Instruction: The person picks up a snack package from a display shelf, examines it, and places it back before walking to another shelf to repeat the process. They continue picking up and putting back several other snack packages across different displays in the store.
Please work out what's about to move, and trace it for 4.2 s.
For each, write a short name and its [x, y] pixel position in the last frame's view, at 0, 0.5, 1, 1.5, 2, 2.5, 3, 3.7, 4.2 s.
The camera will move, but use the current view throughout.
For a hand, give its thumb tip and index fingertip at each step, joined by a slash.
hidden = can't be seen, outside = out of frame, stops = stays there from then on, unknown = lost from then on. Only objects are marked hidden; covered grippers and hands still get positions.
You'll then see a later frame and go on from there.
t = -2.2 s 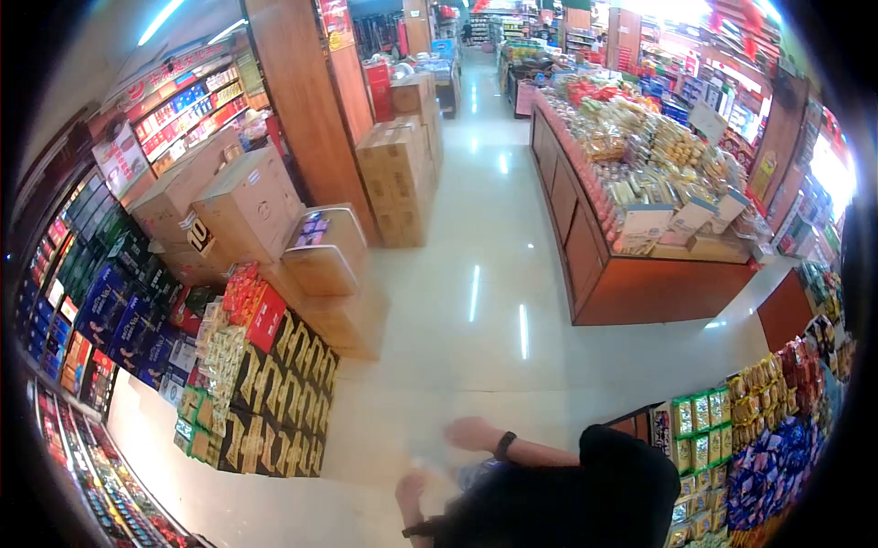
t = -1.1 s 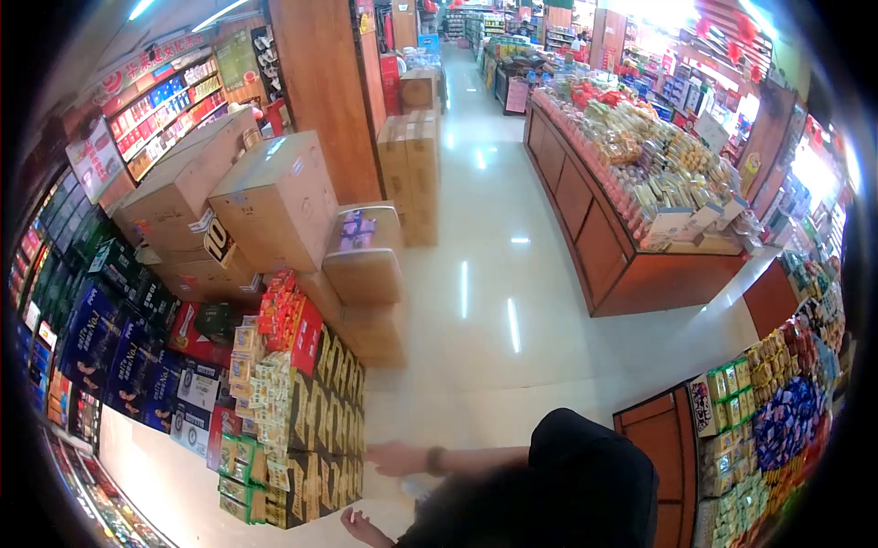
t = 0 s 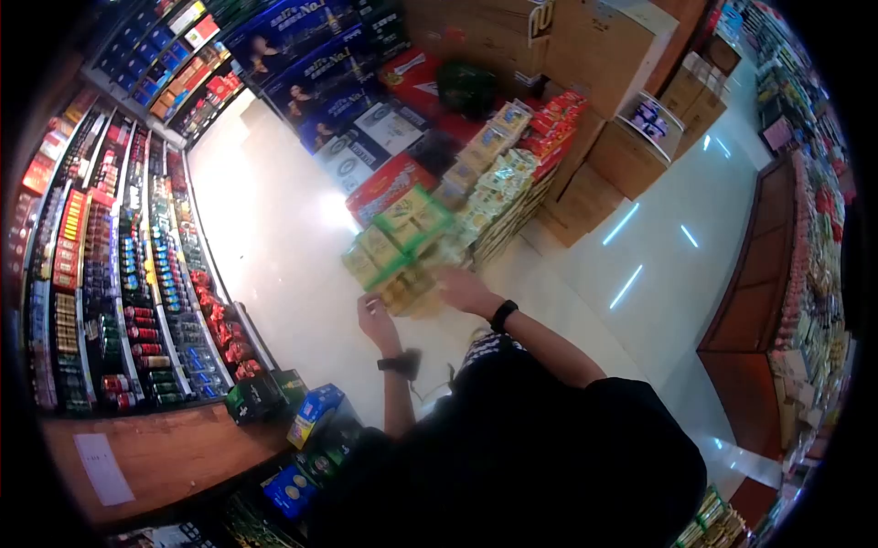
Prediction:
green-edged yellow cracker packet: [394, 286] [371, 287] [361, 296] [373, 320] [455, 334] [627, 359] [678, 465] [676, 515] [680, 517]
left hand: [378, 301]/[378, 294] [375, 285]/[359, 279] [368, 307]/[373, 302] [407, 303]/[409, 301] [486, 336]/[485, 330] [641, 373]/[642, 364] [698, 463]/[693, 463] [698, 509]/[700, 506] [700, 512]/[705, 509]
right hand: [440, 288]/[430, 268] [380, 301]/[371, 286] [383, 313]/[371, 303] [388, 332]/[387, 327] [489, 345]/[491, 336] [659, 389]/[658, 381] [681, 491]/[683, 491] [665, 533]/[667, 533] [666, 529]/[668, 530]

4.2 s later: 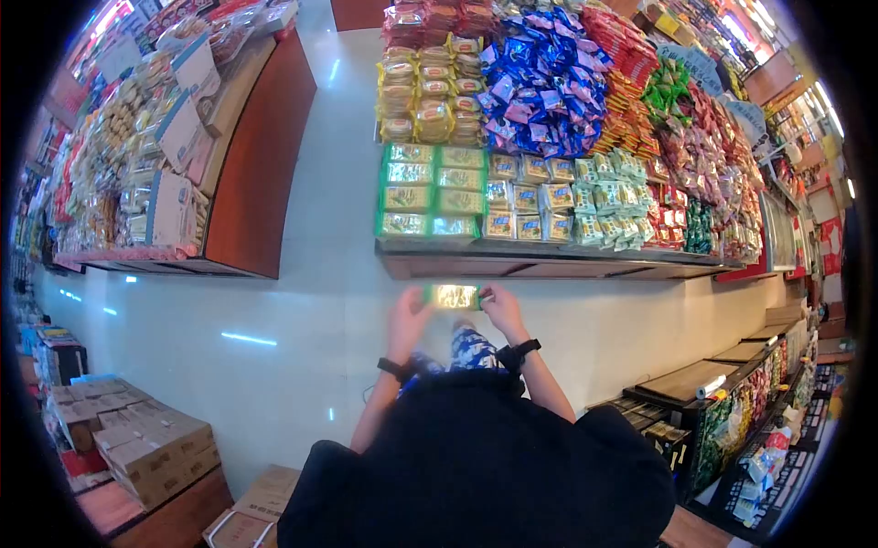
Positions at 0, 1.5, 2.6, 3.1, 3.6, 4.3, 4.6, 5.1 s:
green-edged yellow cracker packet: [456, 296] [464, 202] [454, 204] stops
left hand: [431, 303]/[421, 290] [463, 209]/[458, 183] [485, 402]/[476, 398] [504, 489]/[497, 487] outside outside outside outside
right hand: [484, 303]/[483, 293] [490, 202]/[487, 196] [477, 342]/[467, 339] [490, 484]/[486, 485] outside outside outside outside

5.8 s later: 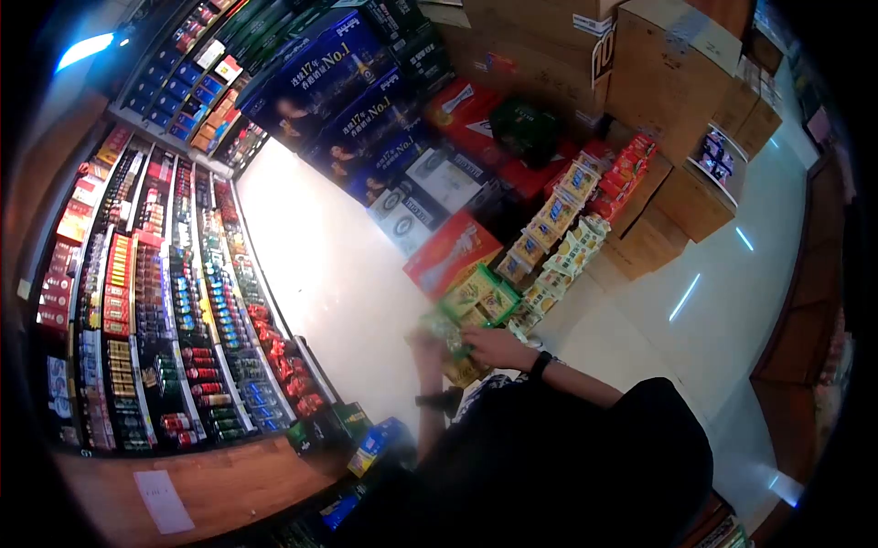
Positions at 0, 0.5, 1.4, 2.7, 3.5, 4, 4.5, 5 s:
green-edged yellow cracker packet: [444, 330] [450, 337] [613, 464] [706, 519] outside [721, 542] [724, 539] outside
left hand: [438, 338]/[433, 330] [435, 358]/[430, 341] [617, 487]/[623, 473] [719, 519]/[719, 516] outside/[720, 545] [726, 538]/[727, 535] [729, 534]/[727, 533] [736, 546]/[736, 544]
right hand: [474, 351]/[464, 340] [452, 370]/[450, 357] [604, 507]/[624, 494] [705, 535]/[711, 536] outside outside outside unknown

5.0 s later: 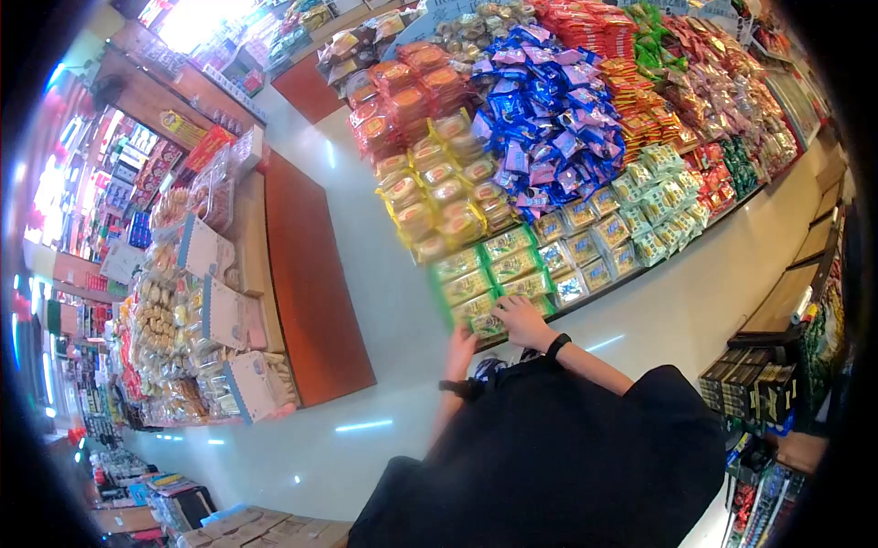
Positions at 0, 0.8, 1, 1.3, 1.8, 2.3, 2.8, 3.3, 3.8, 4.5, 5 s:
green-edged yellow cracker packet: [484, 325] [472, 337] [468, 339] [470, 337] stops
left hand: [476, 332]/[469, 323] [468, 346]/[456, 342] [465, 348]/[452, 345] [464, 344]/[452, 338] [461, 368]/[454, 362] [516, 415]/[512, 412] [570, 468]/[564, 467] [662, 533]/[658, 535] outside outside outside
right hand: [511, 326]/[497, 316] [495, 339]/[478, 336] [490, 345]/[477, 337] [490, 344]/[476, 334] [484, 343]/[471, 334] [488, 343]/[472, 338] [500, 409]/[491, 399] [636, 543]/[631, 545] outside outside outside

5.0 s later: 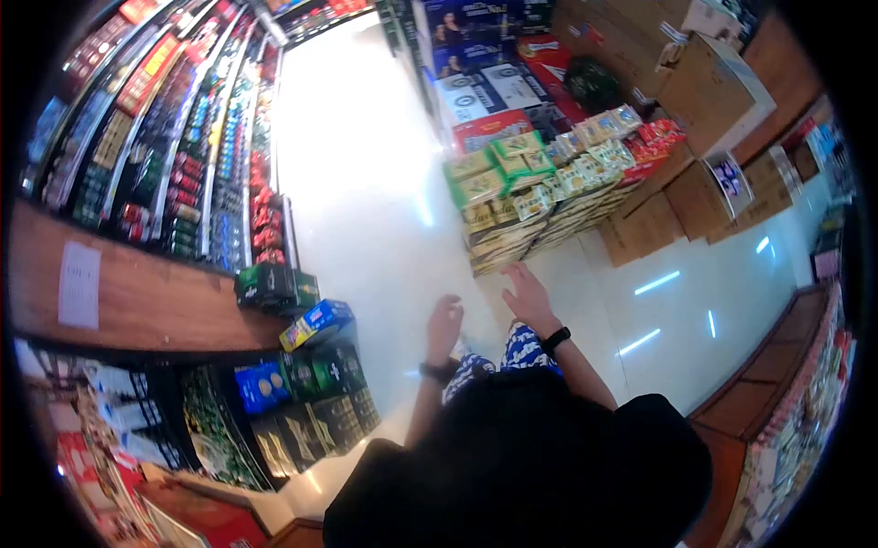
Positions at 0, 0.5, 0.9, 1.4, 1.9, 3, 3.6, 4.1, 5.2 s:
green-edged yellow cracker packet: [523, 159] [523, 159] [519, 144] [518, 145] [521, 148] [628, 404] [648, 493] [657, 510] outside
left hand: [460, 309]/[458, 299] [501, 196]/[499, 190] [511, 152]/[498, 143] [509, 144]/[501, 138] [498, 140]/[499, 133] [637, 384]/[642, 379] [674, 479]/[671, 479] [684, 502]/[680, 504] outside
right hand: [507, 292]/[506, 274] [550, 184]/[549, 170] [541, 140]/[542, 124] [540, 141]/[543, 128] [543, 144]/[547, 133] [636, 438]/[646, 436] [647, 515]/[649, 517] [656, 523]/[655, 528] outside

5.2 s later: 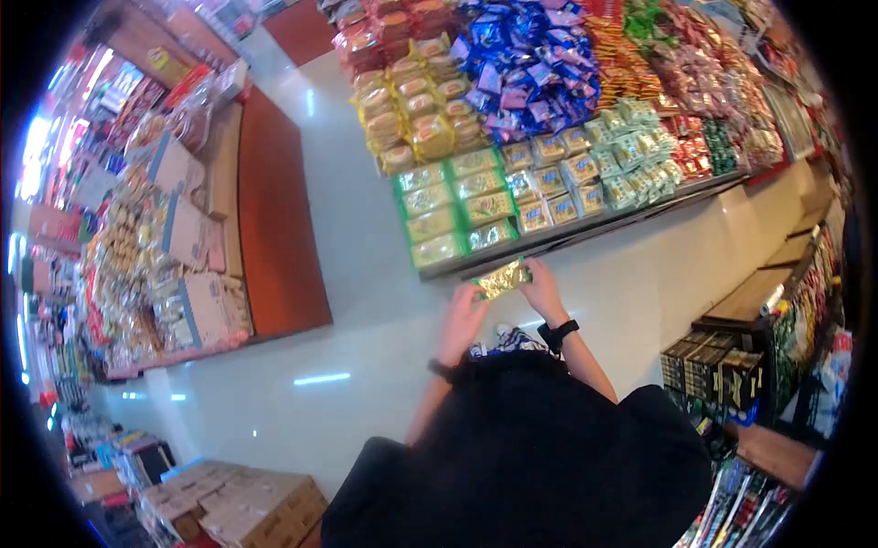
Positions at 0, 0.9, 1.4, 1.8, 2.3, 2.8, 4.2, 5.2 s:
green-edged yellow cracker packet: [501, 279] [499, 233] [497, 232] [496, 232] [493, 233] [493, 233] hidden hidden
left hand: [485, 304]/[481, 292] [492, 242]/[483, 234] [496, 239]/[486, 230] [500, 239]/[488, 230] [516, 253]/[504, 241] [492, 356]/[484, 351] [542, 503]/[538, 498] outside
right hand: [521, 284]/[523, 267] [520, 235]/[518, 220] [518, 227]/[516, 215] [518, 228]/[516, 213] [517, 232]/[514, 216] [509, 254]/[512, 246] [514, 494]/[512, 497] outside

